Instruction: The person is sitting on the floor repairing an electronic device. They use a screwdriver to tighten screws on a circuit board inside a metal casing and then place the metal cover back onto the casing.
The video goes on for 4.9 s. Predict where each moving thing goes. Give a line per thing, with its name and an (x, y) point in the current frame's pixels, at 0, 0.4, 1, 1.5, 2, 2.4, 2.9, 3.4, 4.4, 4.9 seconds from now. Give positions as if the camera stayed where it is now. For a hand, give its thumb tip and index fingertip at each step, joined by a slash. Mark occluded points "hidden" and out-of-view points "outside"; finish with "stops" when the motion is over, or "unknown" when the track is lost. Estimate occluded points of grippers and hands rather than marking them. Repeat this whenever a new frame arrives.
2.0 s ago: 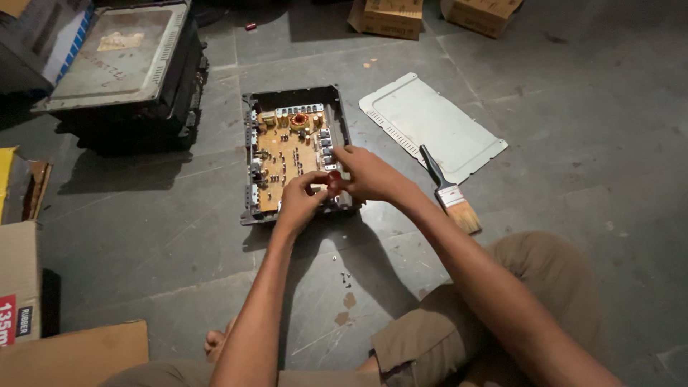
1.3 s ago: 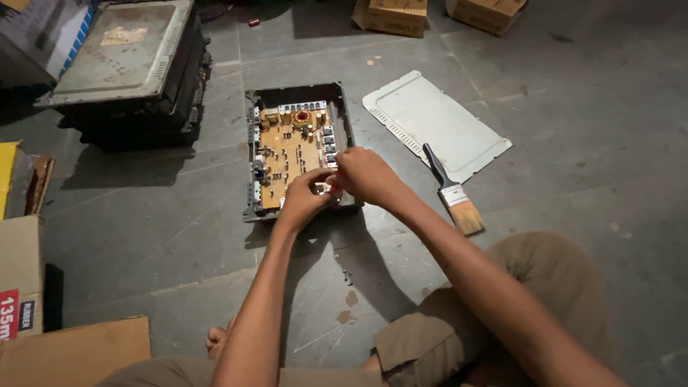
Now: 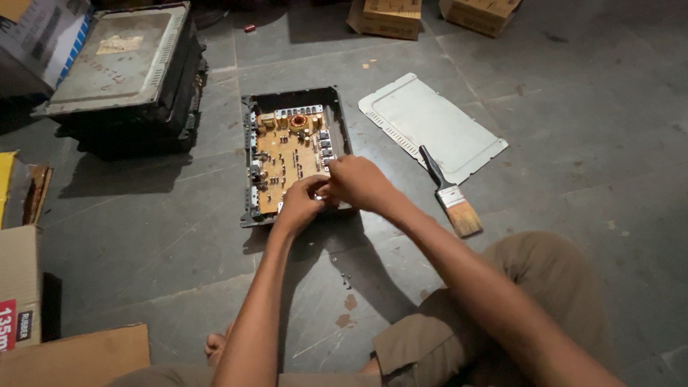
red-handled screwdriver: (327, 187) (329, 185) (328, 185) (326, 183) (330, 184) (333, 181) (325, 185) (333, 187) (342, 182) (325, 184)
left hand: (322, 203)/(331, 180) (332, 194)/(334, 185) (331, 198)/(331, 183) (334, 195)/(331, 189) (331, 197)/(333, 191) (325, 198)/(333, 183) (322, 197)/(328, 186) (319, 203)/(319, 193) (344, 282)/(345, 279) (290, 202)/(289, 197)
right hand: (327, 194)/(340, 181) (328, 187)/(335, 177) (322, 188)/(335, 177) (331, 188)/(331, 181) (329, 191)/(332, 181) (328, 186)/(341, 178) (329, 193)/(331, 183) (333, 194)/(333, 187) (337, 183)/(347, 178) (320, 172)/(322, 174)

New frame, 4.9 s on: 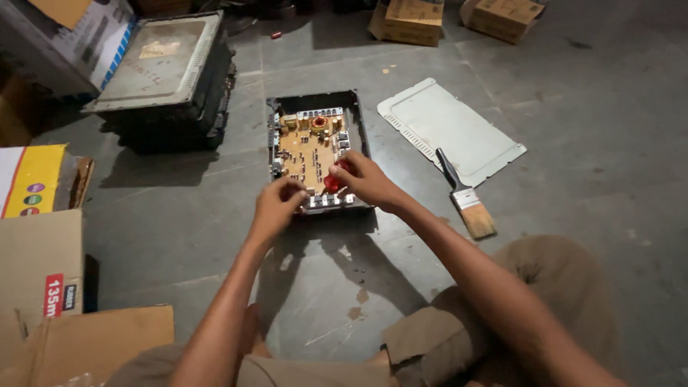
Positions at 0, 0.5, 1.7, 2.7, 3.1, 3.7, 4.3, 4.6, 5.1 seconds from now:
red-handled screwdriver: (337, 178) (330, 177) (330, 162) (317, 175) (319, 175) (329, 175) (322, 177) stops
left hand: (304, 195)/(304, 191) (307, 188)/(310, 184) (313, 185)/(313, 181) (313, 189)/(314, 186) (313, 193)/(315, 190) (315, 192)/(317, 186) (314, 193)/(314, 184) (315, 192)/(319, 174) (319, 187)/(319, 173)
right hand: (332, 167)/(334, 169) (323, 177)/(320, 164) (321, 163)/(331, 145) (318, 181)/(312, 164) (321, 183)/(312, 165) (333, 173)/(325, 157) (325, 180)/(315, 163) (312, 182)/(330, 165) (310, 174)/(317, 168)

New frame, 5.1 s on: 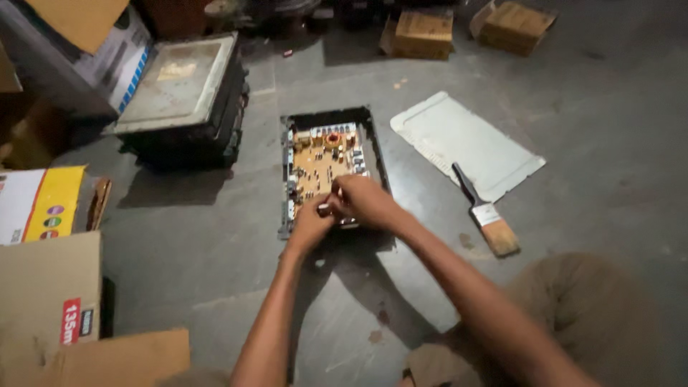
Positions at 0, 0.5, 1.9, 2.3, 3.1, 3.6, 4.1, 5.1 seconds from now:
left hand: (337, 209)/(337, 194) (336, 209)/(334, 190) (335, 209)/(336, 199) (333, 210)/(336, 197) (336, 209)/(338, 196) (337, 208)/(337, 196) (331, 208)/(337, 195) (281, 190)/(274, 183)
right hand: (330, 198)/(337, 191) (333, 201)/(349, 189) (331, 205)/(325, 184) (333, 202)/(329, 182) (341, 205)/(332, 182) (338, 206)/(326, 189) (340, 205)/(334, 194) (342, 207)/(343, 196)

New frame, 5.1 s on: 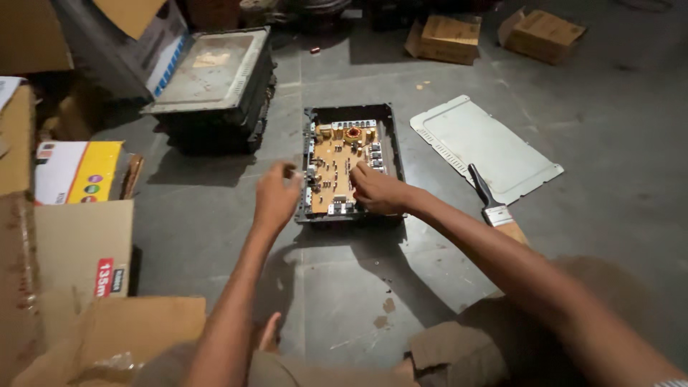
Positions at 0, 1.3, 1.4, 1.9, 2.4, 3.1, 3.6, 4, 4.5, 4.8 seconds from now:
left hand: (298, 173)/(292, 167) (347, 200)/(344, 174) (348, 197)/(346, 176) (346, 199)/(348, 182) (348, 197)/(342, 177) (348, 198)/(343, 179) (349, 197)/(343, 180) (344, 203)/(344, 180) (242, 201)/(232, 193) (272, 314)/(263, 305)
right hand: (354, 194)/(357, 184) (345, 191)/(350, 176) (344, 184)/(347, 178) (344, 189)/(342, 173) (347, 194)/(336, 179) (347, 192)/(340, 177) (352, 194)/(338, 179) (347, 198)/(349, 185) (346, 192)/(349, 183) (345, 191)/(349, 183)

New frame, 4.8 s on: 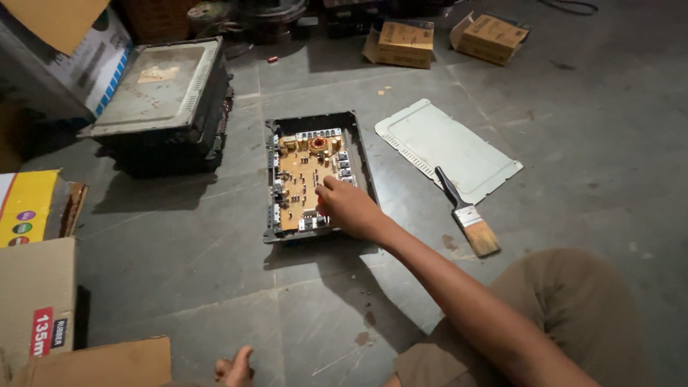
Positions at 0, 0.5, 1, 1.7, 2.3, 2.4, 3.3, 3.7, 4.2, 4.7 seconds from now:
left hand: (252, 344)/(242, 336) (257, 354)/(251, 340) (251, 353)/(246, 343) (235, 330)/(232, 325) (265, 148)/(271, 148) (303, 188)/(304, 175) (318, 220)/(320, 205) (322, 216)/(321, 206) (312, 218)/(316, 206) (315, 222)/(316, 208)
right hand: (320, 209)/(323, 201) (320, 211)/(321, 203) (315, 212)/(316, 202) (314, 211)/(311, 200) (326, 214)/(315, 201) (333, 218)/(317, 200) (317, 215)/(326, 203) (323, 214)/(321, 203) (326, 215)/(312, 193) (331, 217)/(314, 200)

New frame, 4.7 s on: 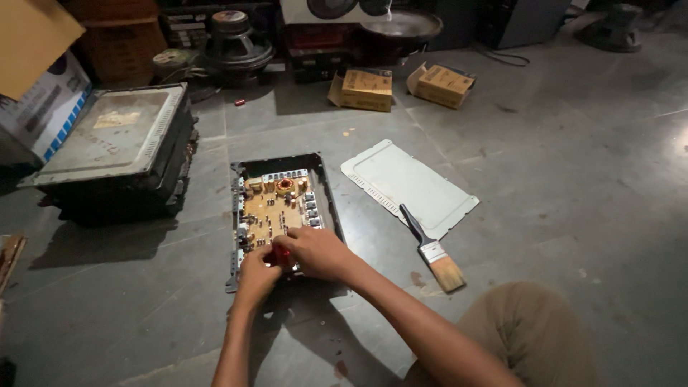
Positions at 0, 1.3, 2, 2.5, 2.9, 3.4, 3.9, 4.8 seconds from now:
red-handled screwdriver: (282, 255) (280, 252) (283, 247) (283, 244) (285, 246) (296, 245) stops
left hand: (280, 265)/(281, 250) (282, 261)/(280, 248) (283, 259)/(284, 246) (283, 257)/(284, 245) (285, 256)/(286, 243) (260, 242)/(254, 244) (278, 252)/(279, 245) (277, 251)/(278, 247)
right hand: (295, 260)/(277, 243) (282, 260)/(284, 245) (286, 256)/(286, 238) (286, 253)/(286, 238) (286, 254)/(285, 239) (296, 243)/(296, 231) stops

